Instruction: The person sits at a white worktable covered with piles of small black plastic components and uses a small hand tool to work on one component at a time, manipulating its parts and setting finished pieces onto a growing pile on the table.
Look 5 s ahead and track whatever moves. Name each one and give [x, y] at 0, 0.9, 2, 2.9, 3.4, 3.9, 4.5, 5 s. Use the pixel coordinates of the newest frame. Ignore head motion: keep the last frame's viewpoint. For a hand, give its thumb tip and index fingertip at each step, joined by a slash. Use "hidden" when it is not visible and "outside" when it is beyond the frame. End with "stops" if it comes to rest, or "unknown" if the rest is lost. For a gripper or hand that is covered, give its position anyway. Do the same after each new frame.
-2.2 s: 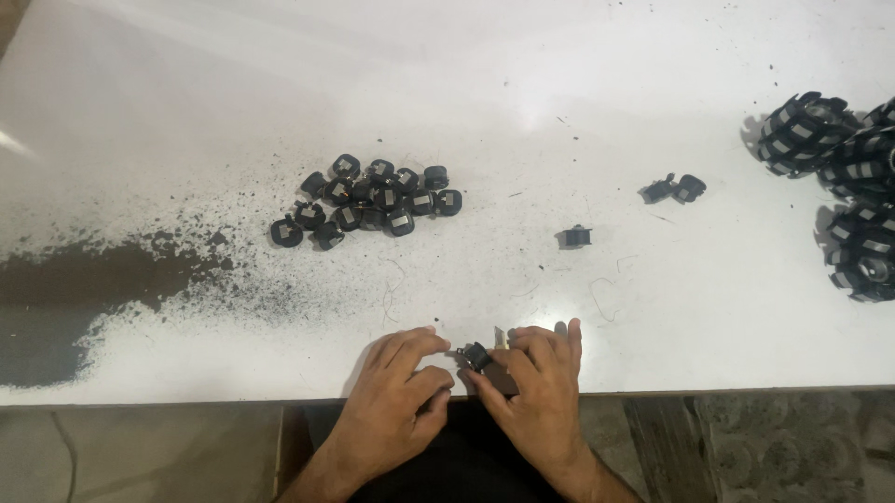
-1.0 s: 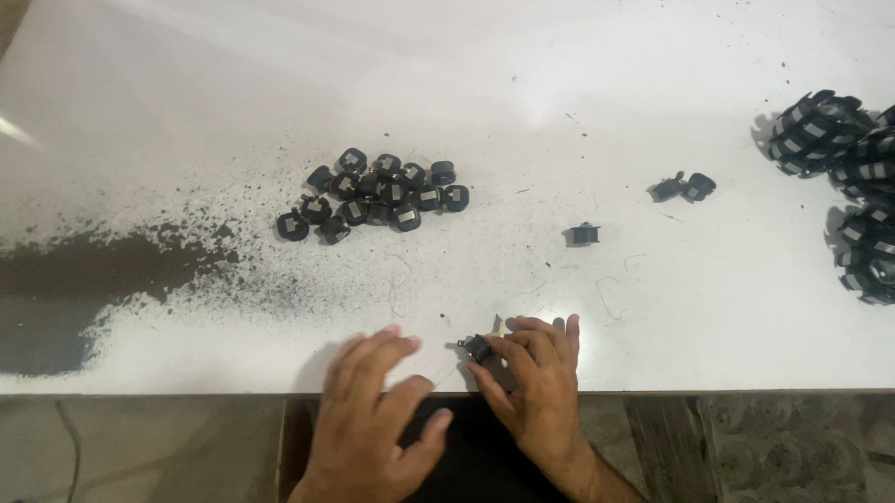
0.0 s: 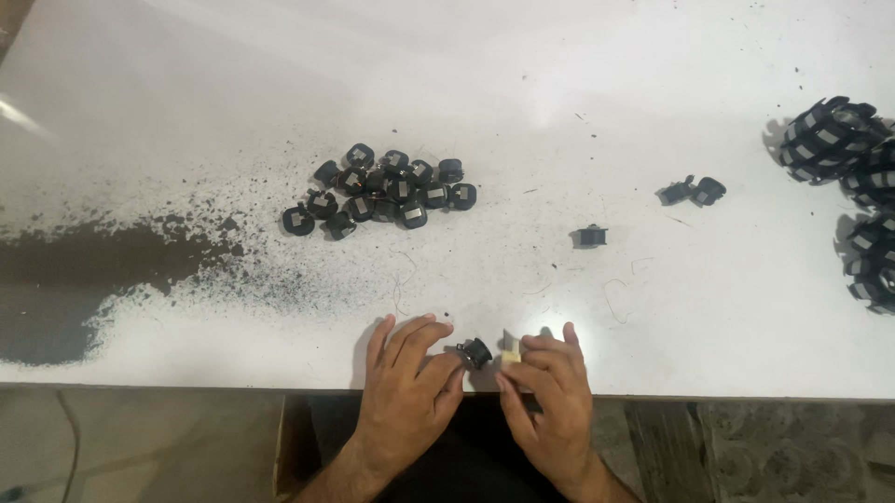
small blade tool with taped handle: [510, 351] [489, 385] [499, 368] [498, 335] [495, 336] [495, 340] [496, 399] [501, 399]
right hand: [494, 378]/[503, 362] [481, 390]/[486, 379] [496, 386]/[487, 374] [474, 379]/[486, 348] [473, 384]/[484, 353] [476, 391]/[484, 358] [491, 400]/[495, 390] [493, 395]/[495, 382]

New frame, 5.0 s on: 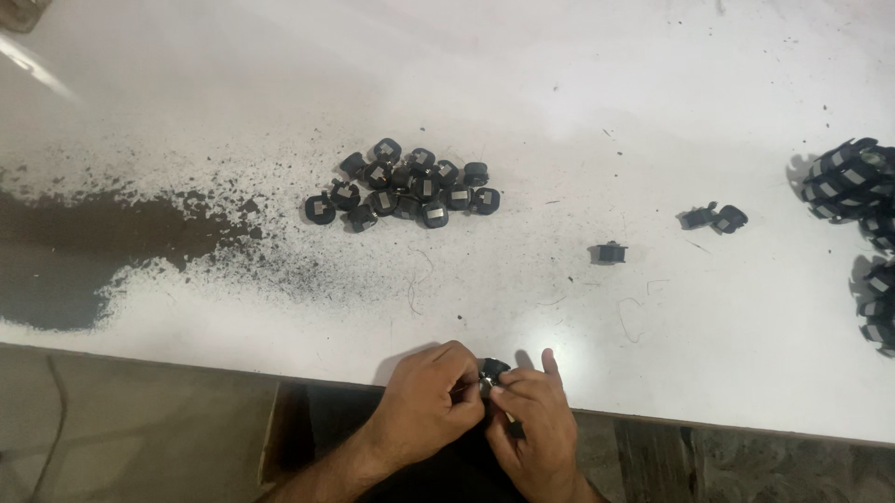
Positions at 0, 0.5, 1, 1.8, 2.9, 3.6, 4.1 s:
small black plastic bobbin: [491, 373] [681, 248] stops
small black plastic bobbin: [485, 200] [486, 198] [503, 254] [490, 367] [481, 367] stops
small blade tool with taped handle: [505, 407] [591, 333] [576, 328] [511, 342] [499, 402] stops
left hand: [475, 392]/[466, 384] [497, 202]/[460, 196] [510, 269]/[496, 245] [485, 398]/[503, 384] [462, 394]/[461, 379] [463, 382]/[462, 373] [466, 390]/[467, 381]
right hand: [497, 401]/[502, 389] [592, 345]/[600, 332] [580, 347]/[572, 334] [500, 392]/[503, 355] [486, 400]/[497, 387] [484, 402]/[490, 390] [484, 401]/[490, 389]

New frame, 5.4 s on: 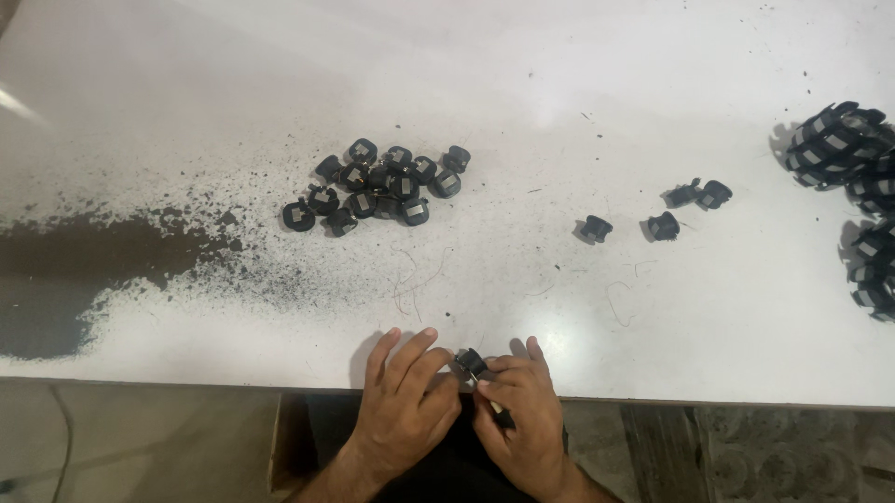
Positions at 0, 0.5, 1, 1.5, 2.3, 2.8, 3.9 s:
small blade tool with taped handle: [491, 400] [490, 402] [483, 406] [486, 405] [498, 336] [497, 340] [503, 369]
left hand: [455, 384]/[452, 383] [458, 381]/[456, 372] [452, 381]/[453, 377] [451, 384]/[454, 376] [456, 364]/[455, 354] [449, 370]/[446, 359] [454, 380]/[446, 371]
right hand: [478, 397]/[484, 385] [476, 399]/[481, 387] [476, 407]/[480, 402] [475, 396]/[476, 389] [477, 382]/[487, 348] [474, 384]/[486, 354] [492, 392]/[496, 377]

